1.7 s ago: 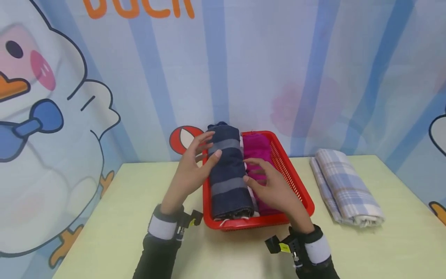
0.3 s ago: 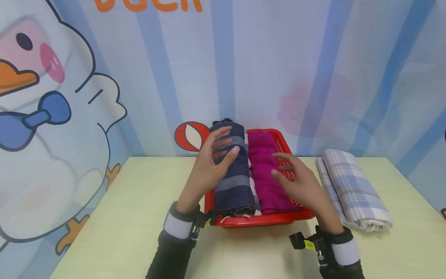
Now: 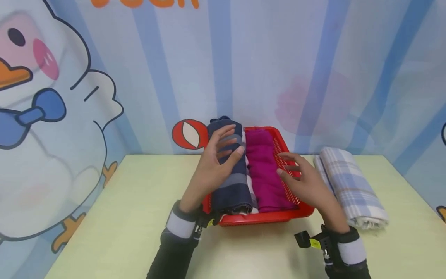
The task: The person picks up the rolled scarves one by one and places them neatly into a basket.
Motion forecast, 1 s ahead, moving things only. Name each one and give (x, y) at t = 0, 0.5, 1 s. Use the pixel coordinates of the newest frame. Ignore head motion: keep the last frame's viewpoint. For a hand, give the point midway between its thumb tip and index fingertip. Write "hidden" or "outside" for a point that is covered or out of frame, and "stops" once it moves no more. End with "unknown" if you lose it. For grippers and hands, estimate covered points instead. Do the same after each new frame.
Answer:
left hand: (238, 137) (243, 137) (248, 136)
right hand: (273, 162) (279, 159) (285, 158)

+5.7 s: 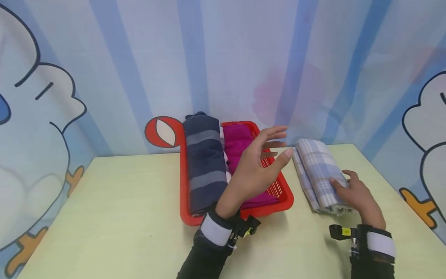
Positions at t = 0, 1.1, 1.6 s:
right hand: (330, 172) (315, 183) (317, 182)

